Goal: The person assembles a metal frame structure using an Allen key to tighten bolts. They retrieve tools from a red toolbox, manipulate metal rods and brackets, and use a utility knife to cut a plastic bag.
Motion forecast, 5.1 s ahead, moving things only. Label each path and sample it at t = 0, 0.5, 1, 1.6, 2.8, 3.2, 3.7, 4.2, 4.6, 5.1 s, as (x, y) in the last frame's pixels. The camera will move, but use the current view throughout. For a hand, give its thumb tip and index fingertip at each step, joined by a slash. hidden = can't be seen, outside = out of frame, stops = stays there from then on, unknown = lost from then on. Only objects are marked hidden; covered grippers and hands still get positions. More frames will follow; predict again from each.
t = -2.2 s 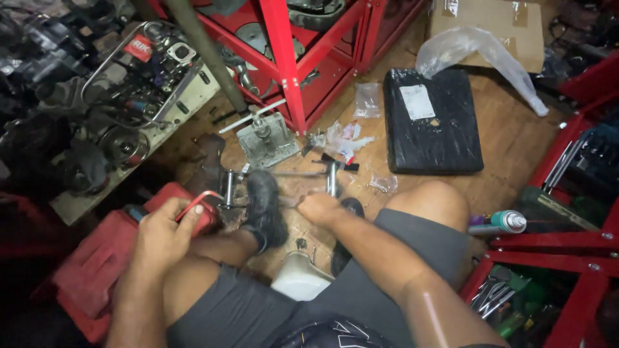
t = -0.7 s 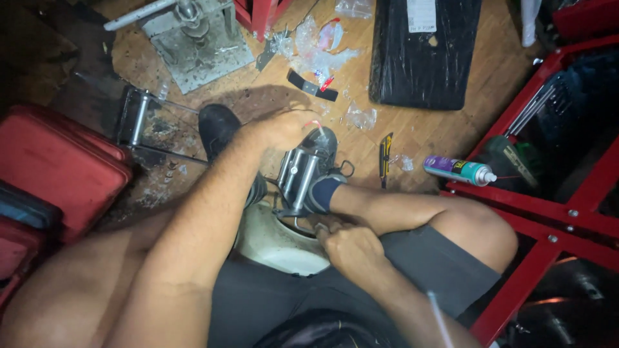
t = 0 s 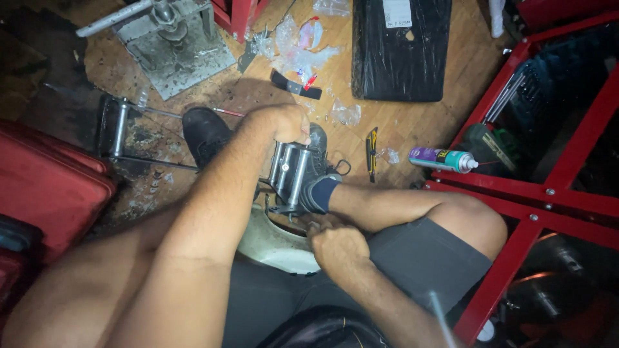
black metal frame with chrome spacers: (208, 159) (210, 155) (219, 155) (222, 156) (249, 161) (249, 156) (241, 151) (239, 154) (229, 156) (227, 159)
red Allen key: (261, 119) (266, 120) (265, 123) (265, 114) (290, 123) (283, 122) (277, 128) stops
left hand: (307, 141)/(310, 139) (307, 143)/(306, 139) (316, 147)/(311, 146) (314, 144)/(303, 142) (309, 130)/(286, 121) (291, 121)/(267, 127) (281, 130)/(257, 127) (284, 116)/(264, 124) (271, 115)/(257, 120) (278, 112)/(263, 117)
right hand: (321, 234)/(321, 237) (317, 238)/(317, 246) (314, 242)/(309, 239) (315, 241)/(310, 234) (318, 240)/(316, 236) (327, 231)/(328, 231) (314, 230)/(327, 227) (310, 231)/(322, 227) stops

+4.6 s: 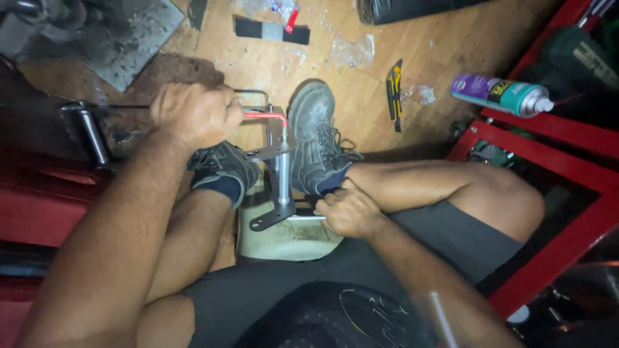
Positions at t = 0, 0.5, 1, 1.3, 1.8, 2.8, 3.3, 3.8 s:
black metal frame with chrome spacers: (203, 159) (200, 170) (205, 189) (167, 196) (170, 184) (167, 189) (163, 199) (200, 174)
red Allen key: (247, 115) (246, 114) (248, 126) (221, 114) (234, 104) (220, 125) (246, 131) (245, 116)
silver Allen key: (311, 218) (308, 216) (335, 224) (334, 233) (333, 237) (345, 227) (335, 232) (338, 223)
left hand: (237, 101)/(224, 108) (242, 100)/(230, 103) (257, 115)/(246, 95) (295, 129)/(293, 119) (304, 123)/(295, 113) (289, 146)/(282, 126) (248, 117)/(239, 98) (224, 101)/(215, 94)
right hand: (322, 216)/(325, 210) (321, 215)/(326, 209) (294, 228)/(304, 222) (291, 231)/(302, 226) (289, 233)/(299, 231) (309, 220)/(311, 223) (292, 234)/(302, 230) (296, 227)/(304, 222)

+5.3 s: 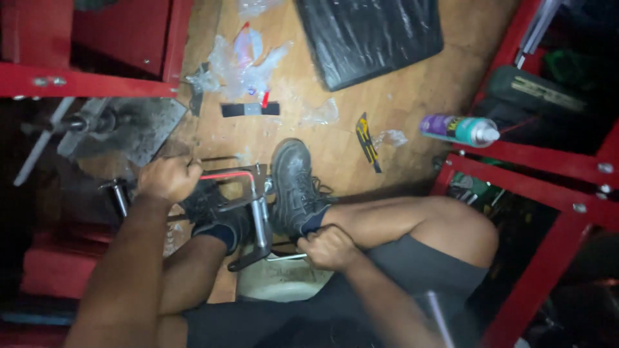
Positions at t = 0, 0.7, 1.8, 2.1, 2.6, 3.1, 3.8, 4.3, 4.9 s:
black metal frame with chrome spacers: (203, 208) (202, 208) (179, 256) (179, 256) (179, 256) (183, 233) (158, 291) (226, 263) (211, 294)
red Allen key: (218, 175) (218, 168) (245, 249) (235, 293) (203, 245) (243, 232) (300, 267) (238, 203) (246, 206)
silver Allen key: (292, 256) (290, 255) (315, 267) (245, 228) (212, 192) (286, 172) (330, 215) (249, 210) (248, 209)
left hand: (197, 162)/(192, 165) (194, 155)/(191, 160) (222, 275)/(233, 250) (247, 328)/(243, 301) (236, 232)/(227, 215) (270, 198)/(261, 193) (124, 331)/outside (230, 308)/(230, 289) outside
right hand: (303, 246)/(307, 247) (301, 250)/(306, 246) (305, 288)/(298, 286) (234, 243)/(238, 246) (204, 213)/(189, 229) (279, 176)/(234, 188) (312, 218)/(285, 233) (235, 229)/(255, 212) (231, 221)/(255, 210)

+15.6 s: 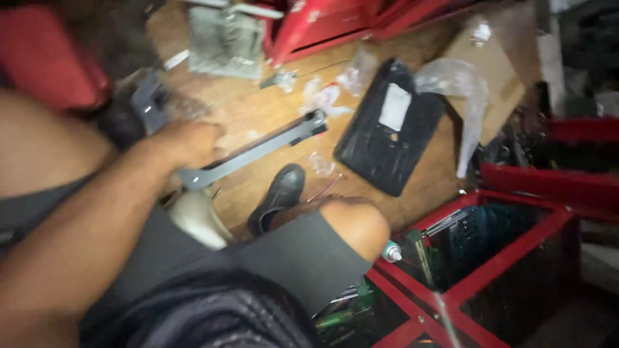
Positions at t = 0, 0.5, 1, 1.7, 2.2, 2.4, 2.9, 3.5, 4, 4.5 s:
black metal frame with chrome spacers: (222, 159) (217, 154) (210, 165) stops
small bent black metal bracket: hidden hidden hidden (197, 207) (214, 195) (252, 206) (284, 146) (274, 119) (282, 120) (262, 88)
thin orange-handled tool: hidden hidden hidden hidden hidden hidden (353, 203) (265, 169) (250, 173) hidden
left hand: (220, 157)/(215, 145) (212, 161)/(207, 150) (194, 203)/(194, 199) (179, 233)/(167, 235) (220, 206)/(215, 208) (252, 207)/(249, 208) (275, 135)/(272, 142) (261, 97)/(270, 99) (251, 83)/(259, 79) (246, 84)/(250, 79)

